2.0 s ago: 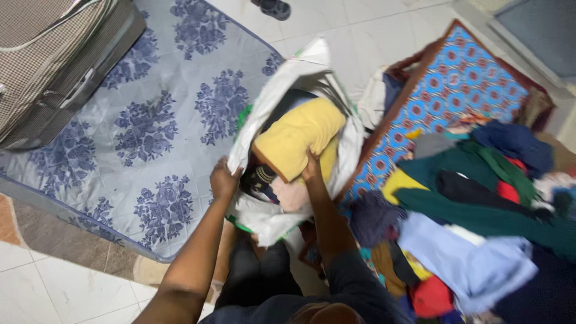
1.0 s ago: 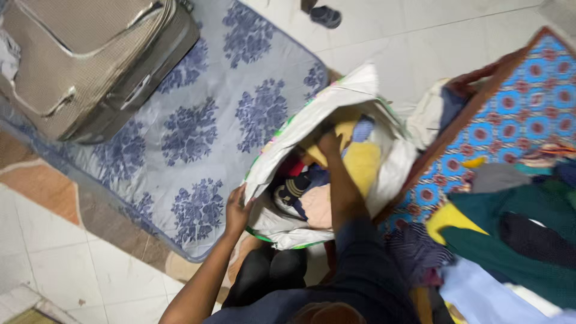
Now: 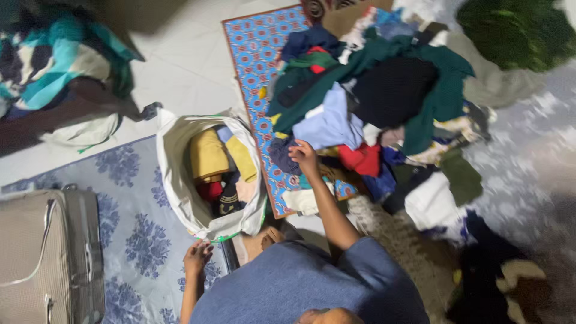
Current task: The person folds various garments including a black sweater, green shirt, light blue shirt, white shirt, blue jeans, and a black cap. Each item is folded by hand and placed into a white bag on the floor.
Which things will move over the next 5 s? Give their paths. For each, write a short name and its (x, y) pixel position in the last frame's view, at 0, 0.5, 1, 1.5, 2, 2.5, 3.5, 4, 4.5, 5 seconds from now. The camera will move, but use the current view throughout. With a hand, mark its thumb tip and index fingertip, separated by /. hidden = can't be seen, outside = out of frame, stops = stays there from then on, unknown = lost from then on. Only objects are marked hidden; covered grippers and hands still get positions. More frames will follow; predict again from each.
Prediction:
black textured pants: (394, 91) (394, 91) (369, 85) (394, 98) (303, 122) (222, 141) (254, 141) (276, 133) (279, 109) (284, 116)
left hand: (204, 239)/(203, 232) (218, 225)/(216, 219) (242, 205)/(239, 200) (236, 170)/(236, 163) (268, 145)/(282, 131) (177, 164)/(195, 139) (164, 142)/(150, 121) (197, 113)/(208, 109) (248, 104)/(248, 98) (250, 118)/(248, 109)
right hand: (292, 147)/(294, 137) (376, 117)/(375, 115) (381, 96)/(375, 104) (414, 63)/(425, 54) (360, 115)/(363, 90) (250, 126)/(241, 107) (329, 63)/(321, 52) (375, 54)/(362, 43) (313, 82)/(298, 79) (307, 111)/(308, 92)

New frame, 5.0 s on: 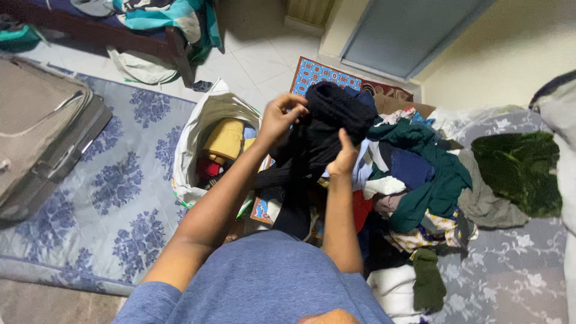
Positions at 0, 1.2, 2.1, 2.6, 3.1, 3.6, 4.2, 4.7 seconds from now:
black textured pants: (322, 131) (402, 241) (411, 292) (334, 214) (301, 187) (287, 213) (303, 216) (314, 221)
left hand: (304, 108)/(306, 102) (410, 225)/(406, 188) (411, 271)/(392, 213) (318, 243)/(317, 222) (284, 218)/(292, 208) (315, 238)/(311, 208) (337, 249)/(333, 211) (292, 180)/(283, 156)
right hand: (343, 131)/(351, 121) (491, 235)/(473, 205) (477, 297)/(443, 257) (349, 226)/(345, 208) (331, 236)/(321, 243) (325, 220)/(308, 200) (338, 262)/(326, 221) (364, 242)/(355, 218)

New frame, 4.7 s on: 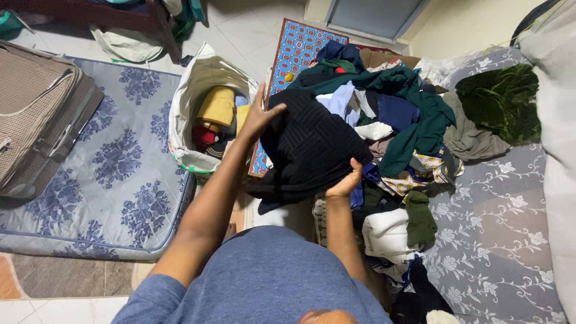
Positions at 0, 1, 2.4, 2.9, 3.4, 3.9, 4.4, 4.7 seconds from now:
black textured pants: (308, 146) (312, 127) (270, 151) (290, 153) (308, 171) (333, 174) (315, 167) (295, 162)
left hand: (285, 106)/(274, 87) (310, 172)/(288, 142) (257, 150)/(279, 139) (264, 152)/(292, 148) (341, 184)/(323, 150) (334, 173)/(330, 149) (306, 162)/(316, 155) (296, 165)/(308, 157)
right hand: (354, 160)/(345, 142) (338, 143)/(329, 133) (289, 179)/(287, 172) (303, 147)/(307, 123) (335, 175)/(319, 154) (366, 176)/(348, 147) (342, 170)/(323, 154) (356, 149)/(339, 142)

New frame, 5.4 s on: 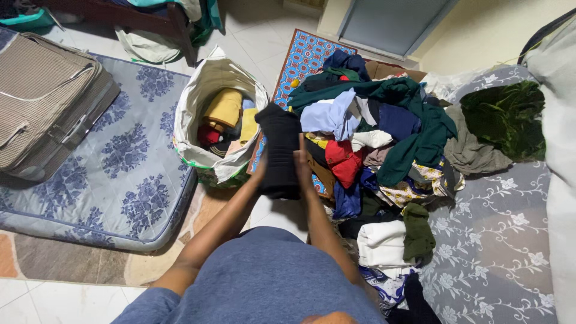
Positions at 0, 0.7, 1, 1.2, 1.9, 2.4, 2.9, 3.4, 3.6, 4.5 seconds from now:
black textured pants: (281, 151) (313, 166) (283, 171) (269, 165) (234, 132) (209, 133) (198, 130) (205, 135) stops
left hand: (279, 151)/(275, 136) (290, 170)/(297, 169) (258, 176)/(265, 173) (245, 164)/(251, 160) (189, 134)/(192, 138) (151, 176)/(156, 179) (169, 185)/(174, 188) (166, 150)/(171, 153) (170, 129)/(175, 133) outside/(314, 66)
right hand: (292, 156)/(296, 138) (325, 174)/(311, 157) (325, 172)/(312, 158) (288, 172)/(293, 158) (227, 121)/(231, 121) (203, 117)/(209, 121) (181, 121)/(188, 118) (214, 99)/(213, 102) (238, 95)/(239, 95) (361, 117)/(361, 117)

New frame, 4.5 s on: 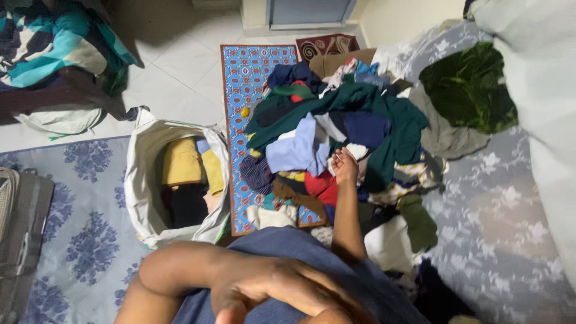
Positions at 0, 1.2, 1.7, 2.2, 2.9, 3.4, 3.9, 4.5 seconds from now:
dark green garment with logo: (394, 124) (398, 76) (377, 68) (249, 154) (173, 187) (221, 200) (254, 206) (247, 200)
left hand: (217, 308)/outside (230, 172)/(221, 161) (294, 170)/(278, 123) (239, 213)/(223, 159) (146, 176)/(154, 162) (175, 198)/(143, 169) (260, 194)/(257, 175) (249, 174)/(241, 161)
right hand: (346, 146)/(345, 143) (454, 50)/(456, 44) (431, 18)/(413, 4) (264, 77)/(245, 72) (210, 214)/(213, 175) (276, 148)/(270, 136) (275, 155)/(262, 144) (265, 145)/(269, 136)

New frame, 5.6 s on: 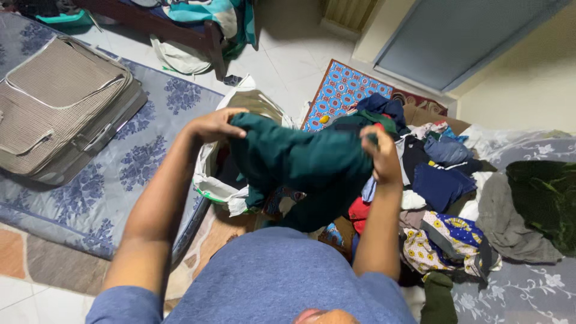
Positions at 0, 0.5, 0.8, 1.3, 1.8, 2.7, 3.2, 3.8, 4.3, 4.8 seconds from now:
dark green garment with logo: (304, 164) (292, 157) (292, 155) (313, 158) (318, 129) (307, 137) (295, 139) (286, 140) (324, 146) (315, 158)
left hand: (247, 134)/(254, 122) (311, 128)/(306, 121) (309, 131)/(312, 115) (316, 133)/(317, 126) (331, 88)/(328, 76) (300, 151)/(302, 140) (290, 149)/(294, 139) (307, 148)/(297, 121) (309, 153)/(307, 125) (319, 102)/(319, 107)
right hand: (364, 142)/(363, 135) (309, 130)/(314, 118) (315, 128)/(330, 114) (355, 136)/(349, 126) (347, 128)/(352, 110) (310, 138)/(313, 129) (336, 140)/(356, 129) (306, 155)/(296, 149) (349, 145)/(335, 138) (369, 153)/(352, 151)

